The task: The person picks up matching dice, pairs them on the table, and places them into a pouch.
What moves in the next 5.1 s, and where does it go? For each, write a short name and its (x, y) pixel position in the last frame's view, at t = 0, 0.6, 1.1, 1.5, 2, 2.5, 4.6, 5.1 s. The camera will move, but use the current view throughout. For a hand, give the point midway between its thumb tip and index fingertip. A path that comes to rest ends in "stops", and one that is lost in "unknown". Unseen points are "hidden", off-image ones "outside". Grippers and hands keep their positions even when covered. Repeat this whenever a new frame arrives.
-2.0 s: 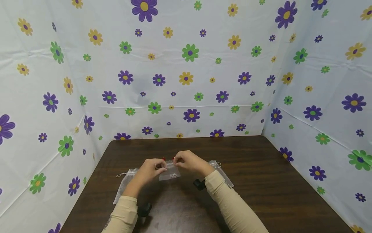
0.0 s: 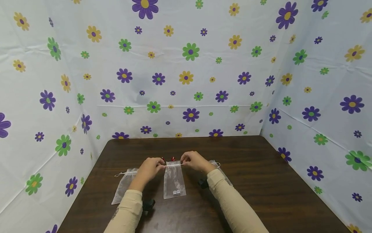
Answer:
sheer drawstring pouch with white dice: (174, 180) (174, 179) (174, 178) (175, 178) (176, 177) (177, 177) (183, 171) (183, 171)
left hand: (164, 168) (162, 168) (161, 167) (160, 167) (160, 166) (161, 166) (114, 180) (116, 182)
right hand: (182, 164) (185, 165) (186, 163) (187, 163) (188, 162) (190, 162) (146, 176) (136, 183)

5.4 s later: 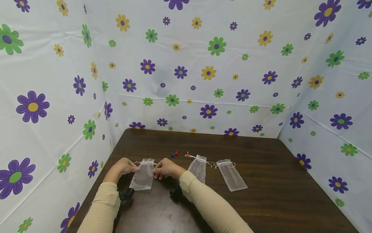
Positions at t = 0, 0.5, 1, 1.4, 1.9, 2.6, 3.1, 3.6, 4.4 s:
sheer white drawstring pouch: (143, 175) (147, 170) (150, 162) (150, 161) (152, 164) (152, 165) stops
left hand: (135, 172) (138, 166) (139, 162) (141, 162) (141, 173) (141, 173) (140, 172) (147, 165) (145, 169)
right hand: (151, 175) (154, 168) (157, 161) (157, 164) (159, 171) stops

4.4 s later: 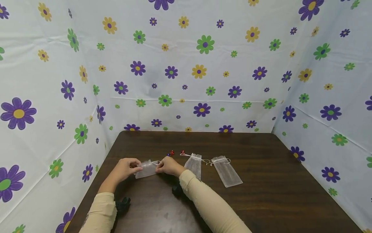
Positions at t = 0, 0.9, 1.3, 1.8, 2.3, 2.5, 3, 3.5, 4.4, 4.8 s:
blue die: hidden hidden hidden hidden (162, 162) (161, 162) (163, 162) (168, 157) (190, 146) (200, 148)
right hand: (155, 174) (148, 170) (151, 170) (155, 162) (161, 162) (160, 162) (161, 162) (166, 157) (189, 147) (200, 148)

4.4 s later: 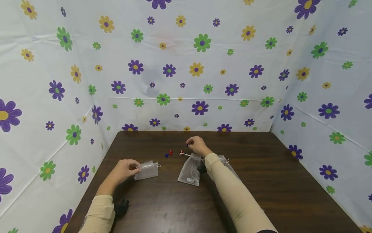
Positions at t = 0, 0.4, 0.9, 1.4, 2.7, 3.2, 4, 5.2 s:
blue die: (188, 146) (198, 147) (201, 150) stops
blue die: (167, 155) (167, 155) (167, 155) (167, 155) (167, 155) (166, 156) (165, 157) (186, 141)
right hand: (187, 146) (198, 148) (202, 152) (202, 152) (170, 150) (165, 156) (164, 158) (185, 141)

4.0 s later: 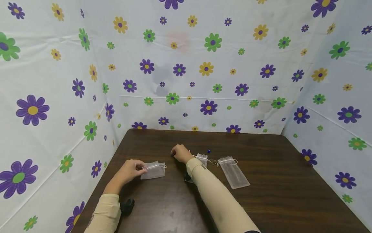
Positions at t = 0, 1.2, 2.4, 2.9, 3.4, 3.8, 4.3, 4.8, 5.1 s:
blue die: (173, 155) (194, 140) (210, 150) stops
left hand: (145, 173) (149, 171) (151, 171) (151, 170) (151, 170) stops
right hand: (172, 156) (193, 140) (212, 153) (210, 152) (210, 153) (210, 153) (211, 153) (210, 153) (207, 153)

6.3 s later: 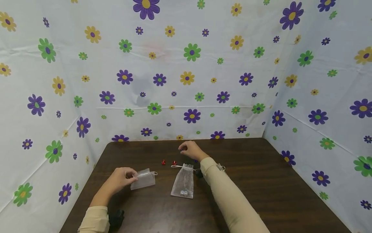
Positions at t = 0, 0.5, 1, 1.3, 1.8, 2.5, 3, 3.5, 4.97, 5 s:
blue die: (196, 160) (196, 160) (196, 160) (196, 160) (195, 160) (195, 160) (196, 160) (196, 161) (142, 158) (141, 158)
blue die: (181, 151) (159, 151) (142, 158) (142, 171) (145, 182) (144, 184) (144, 184) (144, 184) stops
right hand: (179, 152) (157, 151) (139, 160) (137, 166) (155, 154) (192, 161) (194, 162) (194, 162) (138, 159) (138, 160)

